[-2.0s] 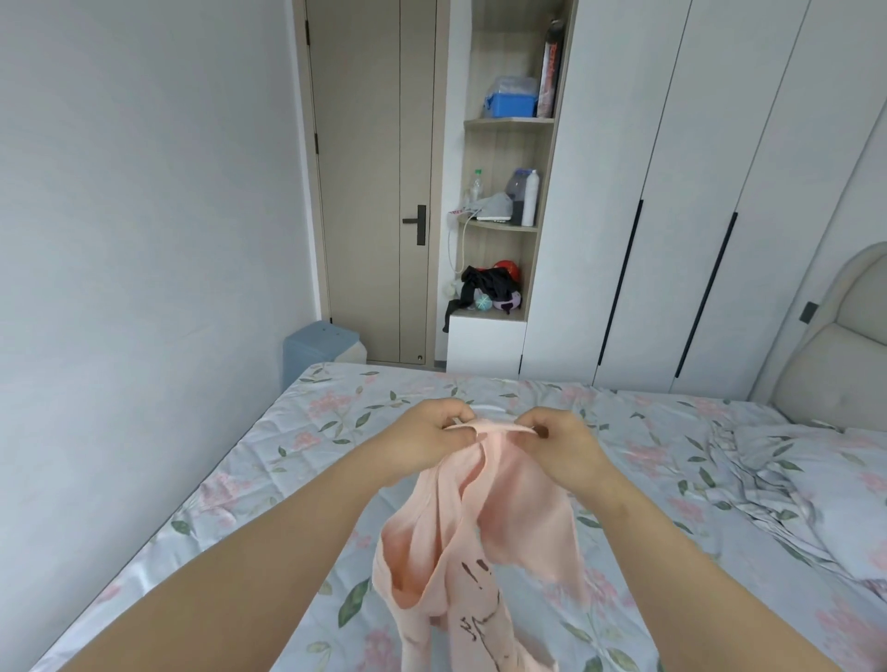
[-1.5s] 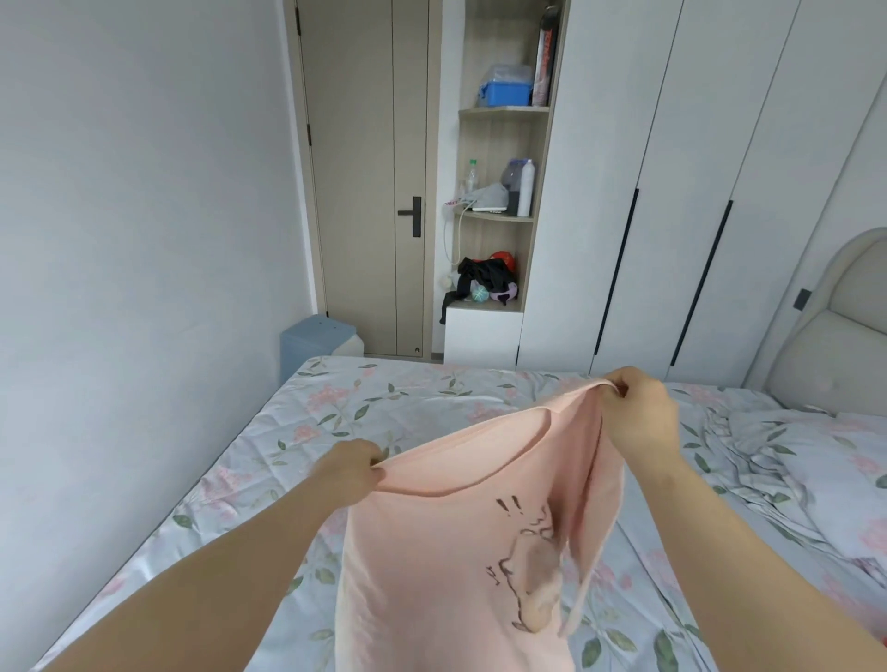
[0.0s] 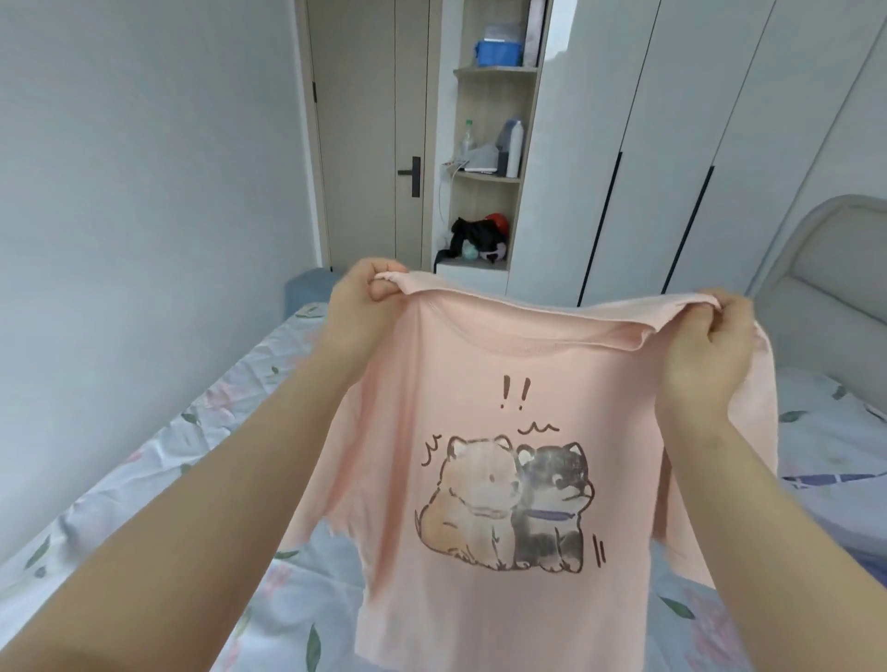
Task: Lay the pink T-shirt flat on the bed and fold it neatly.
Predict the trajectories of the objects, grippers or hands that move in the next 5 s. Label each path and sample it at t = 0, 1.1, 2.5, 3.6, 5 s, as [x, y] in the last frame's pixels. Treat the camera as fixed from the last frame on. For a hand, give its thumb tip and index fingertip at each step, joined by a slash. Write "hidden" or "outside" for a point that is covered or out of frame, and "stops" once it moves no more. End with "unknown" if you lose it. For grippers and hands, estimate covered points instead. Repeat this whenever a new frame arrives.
pink T-shirt with dog print: [520, 478] [488, 502] [492, 532] [491, 524] [492, 531]
left hand: [403, 295]/[406, 272] [433, 455]/[438, 427] [371, 487]/[358, 492] [535, 510]/[521, 495] [463, 439]/[457, 426]
right hand: [707, 313]/[689, 291] [509, 481]/[516, 464] [485, 523]/[501, 499] [577, 508]/[585, 512] [538, 451]/[544, 434]

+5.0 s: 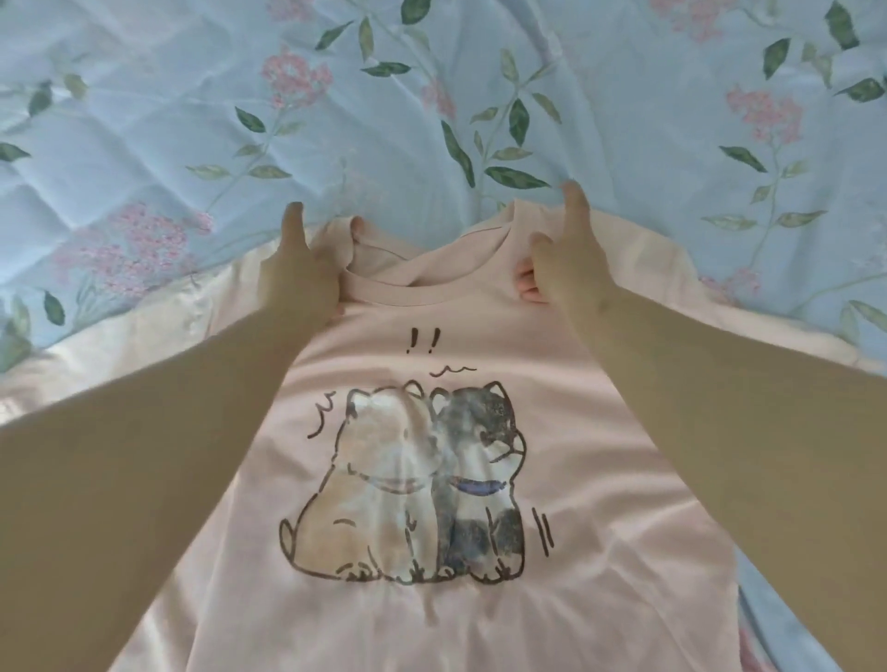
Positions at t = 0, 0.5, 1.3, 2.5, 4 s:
pink T-shirt with dog print: [423, 485] [429, 462] [415, 580] outside outside
left hand: [319, 243]/[302, 203] [339, 216]/[311, 176] outside/[452, 612] outside outside
right hand: [542, 241]/[562, 182] [529, 211]/[528, 186] outside outside outside

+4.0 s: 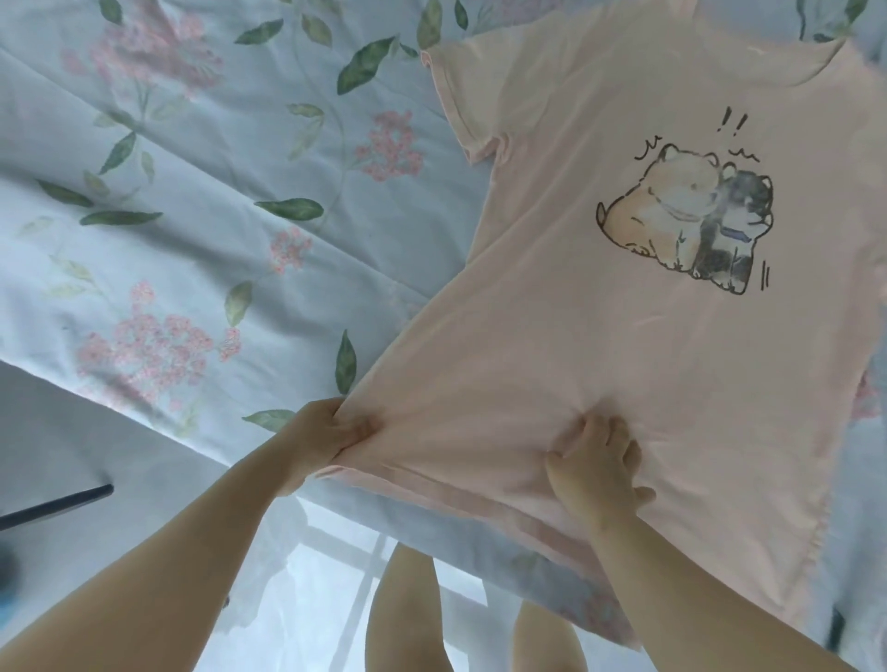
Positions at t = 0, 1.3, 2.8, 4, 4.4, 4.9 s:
pink T-shirt with dog print: [638, 326] [640, 279] [644, 279] [654, 282] [690, 270] [667, 254]
left hand: [383, 420]/[380, 422] [505, 204]/[479, 226] outside [750, 264]/[739, 207] [760, 188]/[747, 169] [770, 203]/[789, 181]
right hand: [556, 449]/[591, 413] [575, 244]/[599, 197] [557, 238]/[586, 199] outside outside [859, 291]/[865, 296]

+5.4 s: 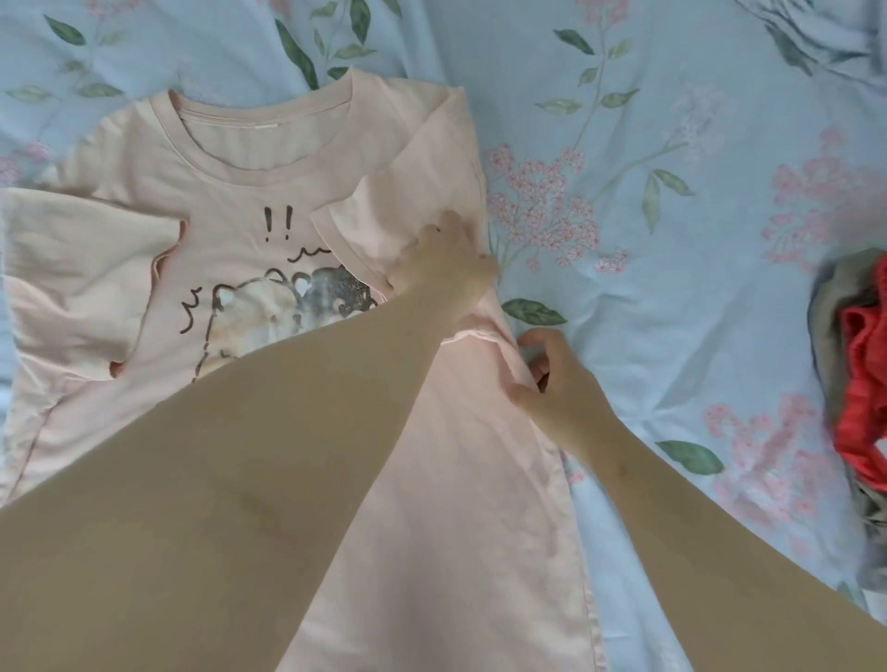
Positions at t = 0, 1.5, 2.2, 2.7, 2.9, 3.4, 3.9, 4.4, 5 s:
pink T-shirt with dog print: [305, 374] [132, 548] [99, 596] [88, 614] [79, 635] [86, 624] [116, 640] [154, 592] [136, 606]
left hand: [481, 253]/[449, 234] [39, 474]/[58, 459] outside outside outside outside outside/[55, 655] outside outside
right hand: [503, 378]/[513, 343] outside/[180, 657] outside outside outside outside outside outside/[317, 663] outside

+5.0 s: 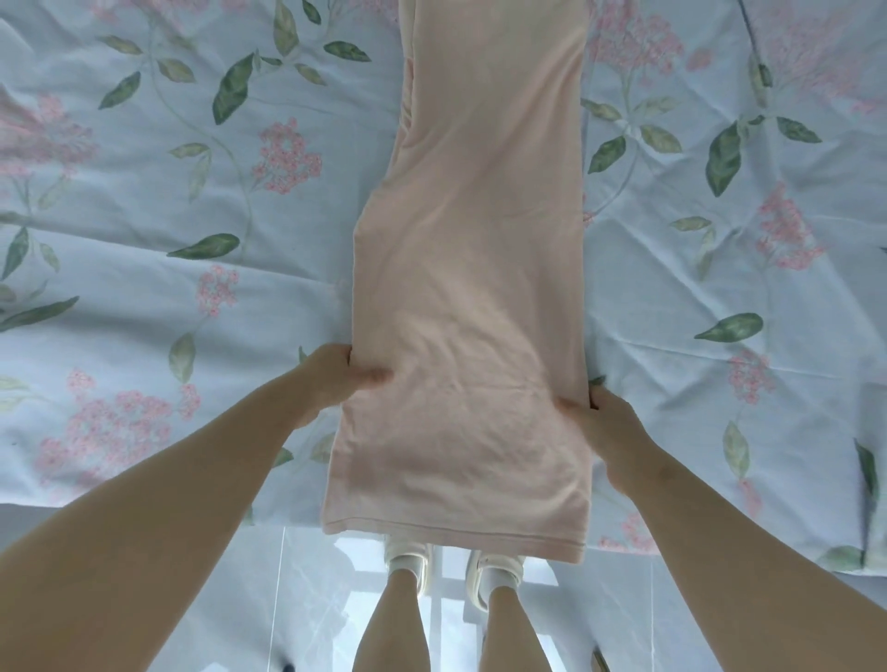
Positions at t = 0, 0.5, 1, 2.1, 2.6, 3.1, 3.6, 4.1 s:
pink T-shirt with dog print: [474, 270] [497, 208] [491, 148] [494, 183] [492, 102] [498, 139] [501, 195] [538, 95]
left hand: [393, 366]/[385, 353] [366, 218]/[374, 220] [411, 172]/[394, 165] [382, 244]/[381, 262] [398, 97]/[368, 118] [435, 231]/[419, 247] [435, 179]/[420, 204] [419, 41]/[402, 64]
right hand: [554, 398]/[555, 398] [621, 257]/[605, 254] [572, 193]/[569, 191] [578, 253]/[569, 278] [586, 111]/[597, 124] [558, 240]/[566, 242] [562, 188]/[564, 191] [686, 68]/[675, 47]

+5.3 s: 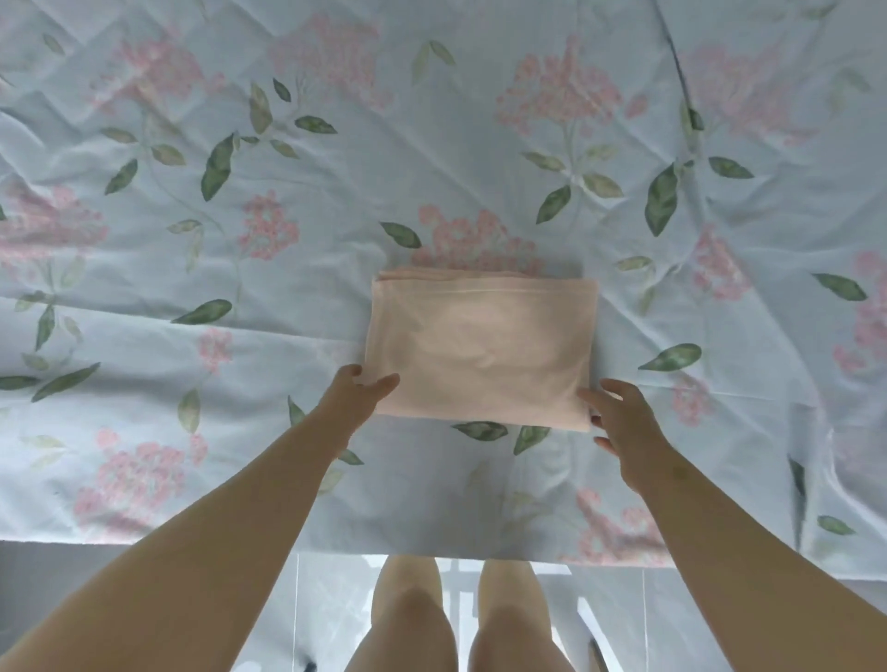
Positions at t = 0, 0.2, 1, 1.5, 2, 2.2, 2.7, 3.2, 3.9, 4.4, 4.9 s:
pink T-shirt with dog print: [481, 349] [484, 349] [598, 226] outside outside outside outside outside outside outside outside
left hand: [396, 372]/[362, 366] [410, 336]/[373, 336] [455, 122]/[440, 150] outside outside outside outside outside outside outside outside
right hand: [575, 387]/[593, 379] [564, 350]/[584, 353] [857, 163]/[823, 171] unknown

